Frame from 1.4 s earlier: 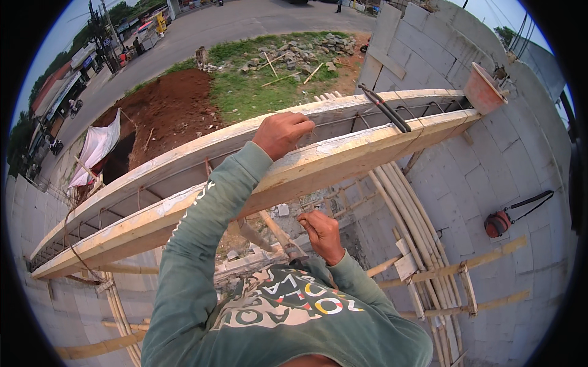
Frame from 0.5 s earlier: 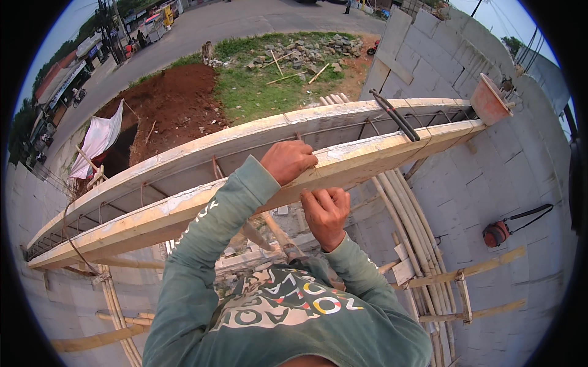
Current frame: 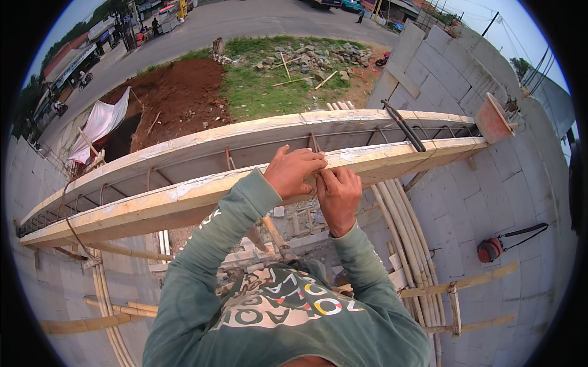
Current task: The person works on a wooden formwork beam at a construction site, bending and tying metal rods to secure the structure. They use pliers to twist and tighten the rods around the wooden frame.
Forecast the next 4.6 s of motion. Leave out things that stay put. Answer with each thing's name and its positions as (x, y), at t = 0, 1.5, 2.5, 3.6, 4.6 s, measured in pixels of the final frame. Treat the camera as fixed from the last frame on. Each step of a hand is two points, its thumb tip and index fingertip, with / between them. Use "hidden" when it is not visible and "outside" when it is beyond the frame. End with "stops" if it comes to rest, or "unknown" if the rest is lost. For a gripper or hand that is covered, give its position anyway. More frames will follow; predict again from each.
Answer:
black long-handled pliers: (402, 126) (402, 126) (402, 126) (370, 178) (351, 181)
thin tie wire strand: (321, 169) (321, 156) (325, 166) stops
left hand: (311, 179)/(321, 166) (317, 167)/(321, 134) (318, 167)/(324, 155) (312, 170)/(325, 157) (320, 168)/(331, 158)
right hand: (321, 176)/(322, 171) (332, 176)/(334, 173) (324, 168)/(332, 173) (410, 187)/(410, 184) (376, 196)/(395, 175)

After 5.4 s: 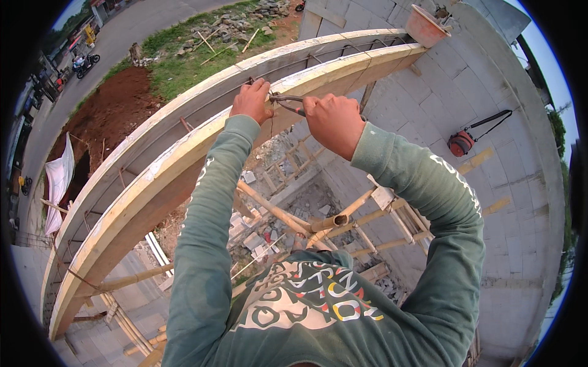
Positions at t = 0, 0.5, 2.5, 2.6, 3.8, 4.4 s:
black long-handled pliers: (296, 105) (312, 130) (304, 104) (309, 99) (307, 94) (309, 101)
left hand: (268, 112)/(267, 85) (268, 113)/(266, 85) (251, 77)/(229, 76) (252, 76)/(230, 75) stops
right hand: (307, 114)/(320, 109) (316, 125)/(310, 135) (322, 112)/(335, 110) (328, 102)/(339, 100) (336, 104)/(327, 90) (334, 116)/(340, 95)

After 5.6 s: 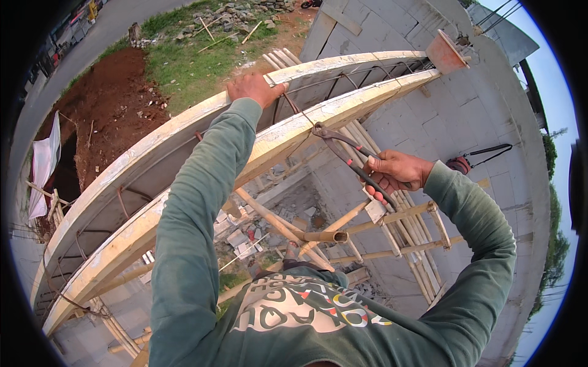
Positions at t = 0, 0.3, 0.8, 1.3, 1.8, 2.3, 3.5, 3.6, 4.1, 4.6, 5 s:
black long-handled pliers: (354, 159) (351, 156) (354, 146) (348, 143) (346, 148) (337, 175) (329, 137) (295, 106) (232, 112) (245, 121) (245, 121)
left hand: (286, 88)/(256, 82) (283, 86)/(255, 80) (279, 87)/(252, 78) (280, 89)/(248, 84) (280, 90)/(249, 87) (286, 88)/(262, 75) (302, 131)/(289, 108) (262, 132)/(245, 112) (120, 182)/(116, 190) (111, 195)/(108, 195) (66, 277)/(64, 287)
right hand: (367, 158)/(367, 179) (364, 172)/(364, 170) (376, 163)/(382, 144) (372, 157)/(373, 143) (370, 170)/(369, 164) (353, 188)/(338, 194) (325, 183)/(334, 168) (300, 156)/(312, 139) (240, 133)/(253, 113) (150, 187)/(156, 166) (154, 179)/(168, 168)

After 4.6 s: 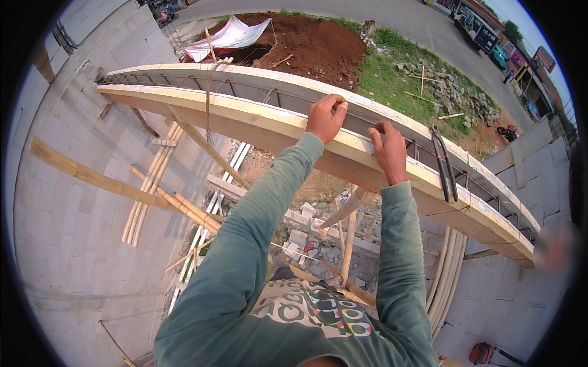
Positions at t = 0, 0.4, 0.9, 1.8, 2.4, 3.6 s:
bundle of rusty tie wires: (208, 95) (211, 94) (271, 80) (345, 118) (337, 118) (337, 124)
left hand: (342, 104)/(338, 102) (217, 92)/(203, 94) (282, 81)/(282, 87) (357, 113)/(345, 122) (347, 103)/(341, 112) (346, 107)/(344, 119)
right hand: (371, 131)/(382, 127) (370, 132)/(380, 137) (370, 132)/(379, 138) (360, 132)/(365, 134) (318, 163)/(326, 162) (366, 94)/(360, 104)

